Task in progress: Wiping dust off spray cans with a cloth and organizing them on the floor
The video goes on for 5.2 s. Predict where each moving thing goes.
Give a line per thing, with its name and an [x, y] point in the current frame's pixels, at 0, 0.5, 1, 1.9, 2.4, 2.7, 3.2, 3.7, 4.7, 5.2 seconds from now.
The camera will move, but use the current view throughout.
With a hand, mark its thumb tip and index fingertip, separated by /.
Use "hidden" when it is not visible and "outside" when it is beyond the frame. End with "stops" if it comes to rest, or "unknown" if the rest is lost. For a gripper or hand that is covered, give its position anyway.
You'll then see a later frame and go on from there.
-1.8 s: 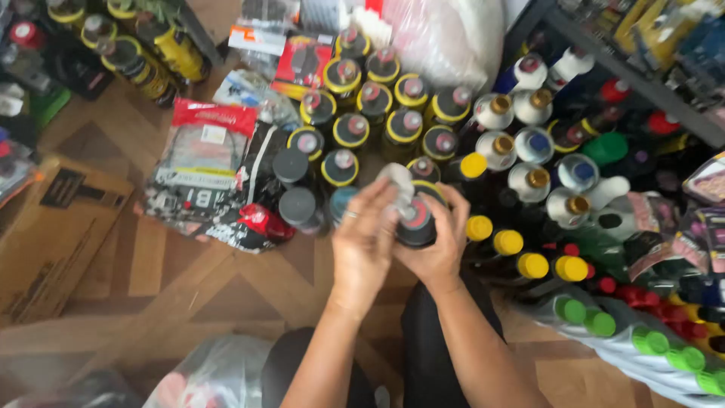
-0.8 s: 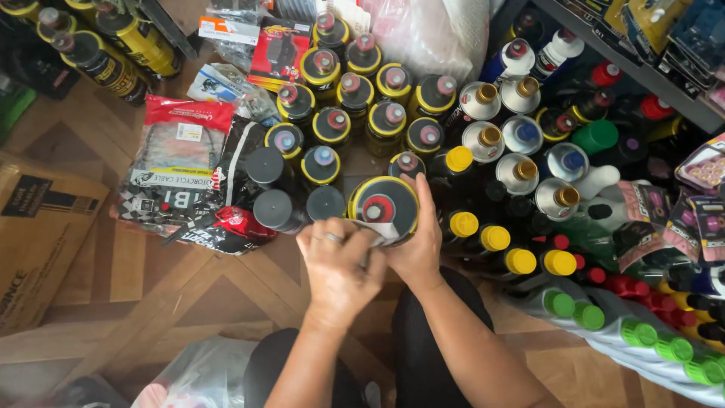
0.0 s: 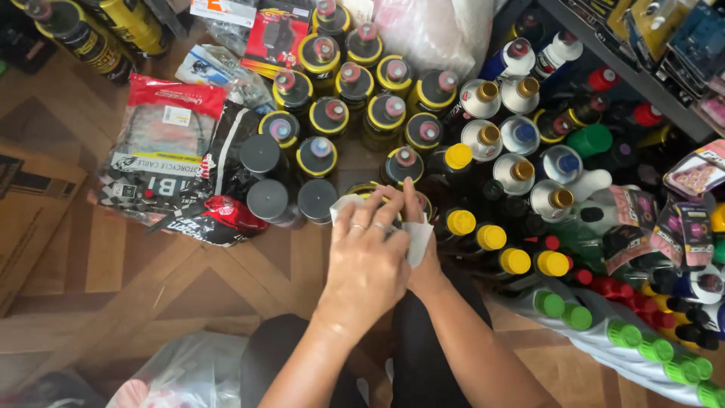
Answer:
white wiping cloth: [391, 227] [376, 189] [407, 173] [379, 169] [315, 162] [286, 162] [278, 163] [282, 161] [278, 153] [305, 168]
yellow and black spray can: [368, 204] [373, 229] [417, 204] [449, 215] [427, 86] [390, 85] [382, 113] [384, 121] [377, 128] [371, 133]
yellow and black spray can: [316, 158] [316, 158] [316, 158] [316, 158] [316, 158] [316, 158] [316, 158] [316, 158] [306, 108] [406, 177]
left hand: [402, 248]/[400, 241] [356, 188]/[366, 182] [388, 200]/[397, 177] [352, 185]/[369, 170] [289, 159]/[297, 156] [257, 161]/[268, 159] [246, 167]/[256, 163] [252, 165]/[259, 161] [249, 158]/[261, 153] [301, 181]/[296, 163]
right hand: [364, 245]/[406, 181] [355, 253]/[396, 185] [385, 232]/[440, 182] [476, 241]/[532, 213] [409, 102]/[484, 58] [372, 103]/[421, 55] [366, 140]/[400, 95] [371, 145]/[388, 110] [327, 137]/[343, 84] [407, 207]/[468, 149]

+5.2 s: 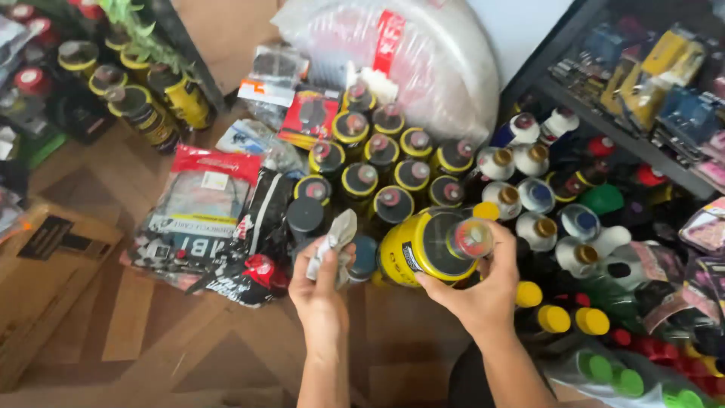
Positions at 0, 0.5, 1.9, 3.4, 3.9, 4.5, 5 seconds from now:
white wiping cloth: [334, 244] [400, 239] [409, 267] [407, 245] [343, 264] outside [198, 403]
yellow and black spray can: [434, 246] [442, 260] [427, 265] [447, 261] [442, 218] [344, 209] [330, 242]
left hand: [331, 255]/[327, 240] [405, 281]/[396, 243] [417, 297]/[418, 280] [400, 266]/[400, 240] [328, 269]/[334, 255] outside outside/[185, 400]
right hand: [426, 276]/[475, 225] [411, 291]/[442, 238] [419, 306]/[423, 244] [416, 294]/[460, 239] [420, 240]/[501, 175] [335, 220]/[355, 176] [330, 266]/[334, 218]

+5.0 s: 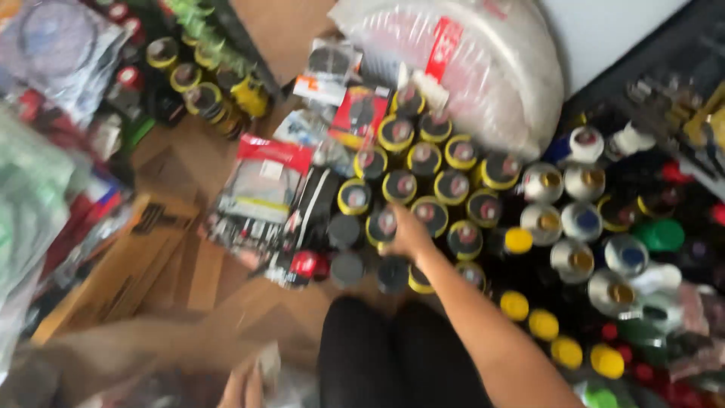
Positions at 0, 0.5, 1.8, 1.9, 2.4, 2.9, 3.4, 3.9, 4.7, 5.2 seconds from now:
white wiping cloth: [268, 365] [280, 238] [384, 374] [420, 360] [474, 322] [452, 314] [486, 335] [480, 315] [430, 335] [412, 346]
yellow and black spray can: [384, 227] [390, 229] [402, 224] stops
yellow and black spray can: [355, 197] [355, 197] [512, 373] [491, 364] [482, 336] [466, 320] [454, 306] [466, 333] [471, 367] [463, 361]
left hand: [254, 376]/[258, 362] [270, 249]/[277, 237] [382, 386]/[380, 372] [414, 377]/[414, 362] [472, 361]/[479, 332] [481, 342]/[454, 306] [495, 347]/[497, 338] [482, 326]/[481, 313] [446, 311]/[447, 307] [413, 314]/[426, 316]
right hand: [384, 252]/[390, 204] [403, 235]/[387, 210] [504, 395]/[525, 340] [485, 387]/[501, 334] [465, 371]/[481, 302] [453, 355]/[473, 285] [447, 338]/[464, 288] [456, 382]/[465, 325] outside/[471, 342] [472, 406]/[474, 331]

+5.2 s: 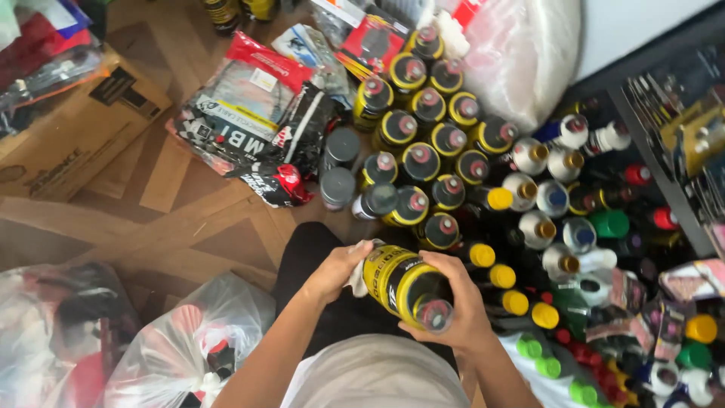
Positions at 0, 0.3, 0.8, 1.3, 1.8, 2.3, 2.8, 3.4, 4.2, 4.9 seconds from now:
white wiping cloth: [359, 275] [334, 262] [336, 260] [335, 257] [332, 260] [333, 262] [361, 248] [474, 204] [462, 216] [466, 211]
yellow and black spray can: [407, 287] [436, 194] [376, 118] [354, 130] [346, 129] stops
yellow and black spray can: [397, 128] [397, 128] [397, 128] [397, 128] [388, 117] [392, 121] [449, 120] [442, 229] [449, 230] [450, 227]
left hand: [368, 245]/[380, 253] [336, 249]/[343, 247] [324, 244]/[343, 245] [322, 241]/[341, 243] [319, 243]/[339, 246] [321, 243]/[343, 247] [353, 222]/[365, 225] [466, 215]/[475, 204] [457, 232]/[458, 231] [459, 224]/[462, 218]
right hand: [404, 326]/[425, 259] [427, 224]/[470, 160] [369, 132]/[389, 84] [355, 132]/[355, 99] [387, 135]/[387, 93] [394, 138]/[394, 97] [441, 148]/[479, 87] [424, 248]/[463, 207] [431, 248]/[474, 211] [429, 249]/[486, 207]

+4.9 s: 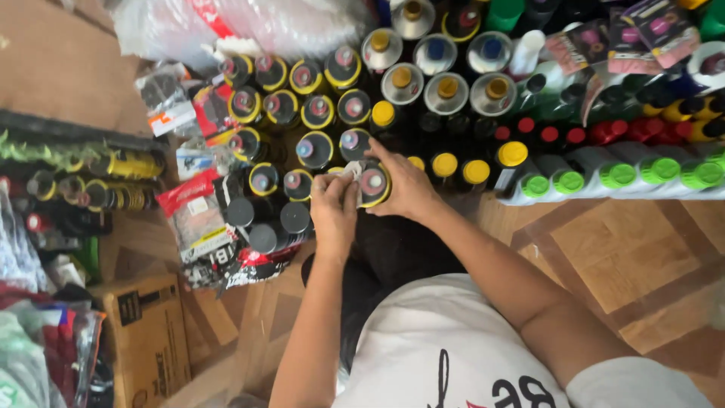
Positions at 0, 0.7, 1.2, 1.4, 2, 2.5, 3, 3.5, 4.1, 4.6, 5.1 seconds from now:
white wiping cloth: [350, 173] [361, 193] [342, 171] [336, 164] [318, 199] [302, 230] [253, 237] [245, 233] [271, 224] [269, 218] [316, 173]
yellow and black spray can: [315, 151] [315, 151] [315, 151] [315, 151] [315, 151] [315, 151] [315, 151] [314, 156] [312, 162] [316, 173] [355, 179]
yellow and black spray can: [372, 184] [360, 186] [353, 199] [350, 206] [327, 235] [277, 199] [246, 155] [274, 161] [278, 154] stops
left hand: [357, 188]/[355, 180] [380, 210]/[380, 205] [372, 146]/[376, 146] [344, 169]/[342, 165] [294, 218]/[316, 208] [287, 221]/[298, 217] [247, 234]/[253, 230] [243, 232]/[249, 228] [263, 225]/[273, 219] [260, 226]/[266, 213] [318, 181]/[318, 175]
right hand: [372, 219]/[372, 142] [367, 206]/[373, 146] [381, 209]/[379, 188] [354, 236]/[344, 167] [345, 261]/[322, 197] [295, 225]/[270, 162] [257, 174]/[234, 134] [285, 177]/[271, 144] [312, 184]/[295, 144] [320, 208]/[293, 143] [352, 219]/[340, 153]

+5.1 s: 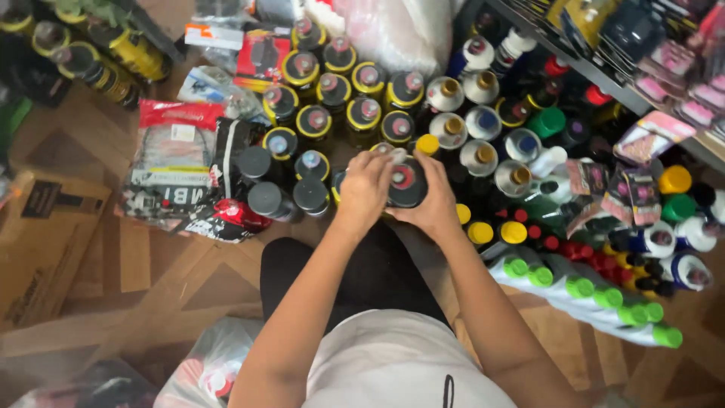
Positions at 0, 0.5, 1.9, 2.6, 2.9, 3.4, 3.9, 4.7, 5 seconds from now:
white wiping cloth: [392, 158] [410, 187] [396, 197] [413, 191] [368, 194] [331, 189] [287, 182] [282, 182] [305, 199]
yellow and black spray can: [404, 182] [405, 181] [414, 191] [412, 194] [429, 190] [416, 232] [351, 125] [341, 150] [341, 150]
left hand: [391, 166]/[391, 160] [439, 210]/[441, 195] [397, 208]/[406, 195] [413, 222]/[422, 195] [389, 206]/[368, 186] [397, 199]/[402, 203] [274, 175]/[291, 167] [274, 179]/[291, 182] [294, 195]/[311, 194]
right hand: [387, 215]/[414, 153] [404, 200]/[445, 156] [398, 224]/[430, 166] [420, 209]/[459, 178] [417, 210]/[476, 173] [421, 272]/[434, 190] [342, 153]/[363, 94] [373, 183]/[367, 139] [381, 182]/[372, 148]

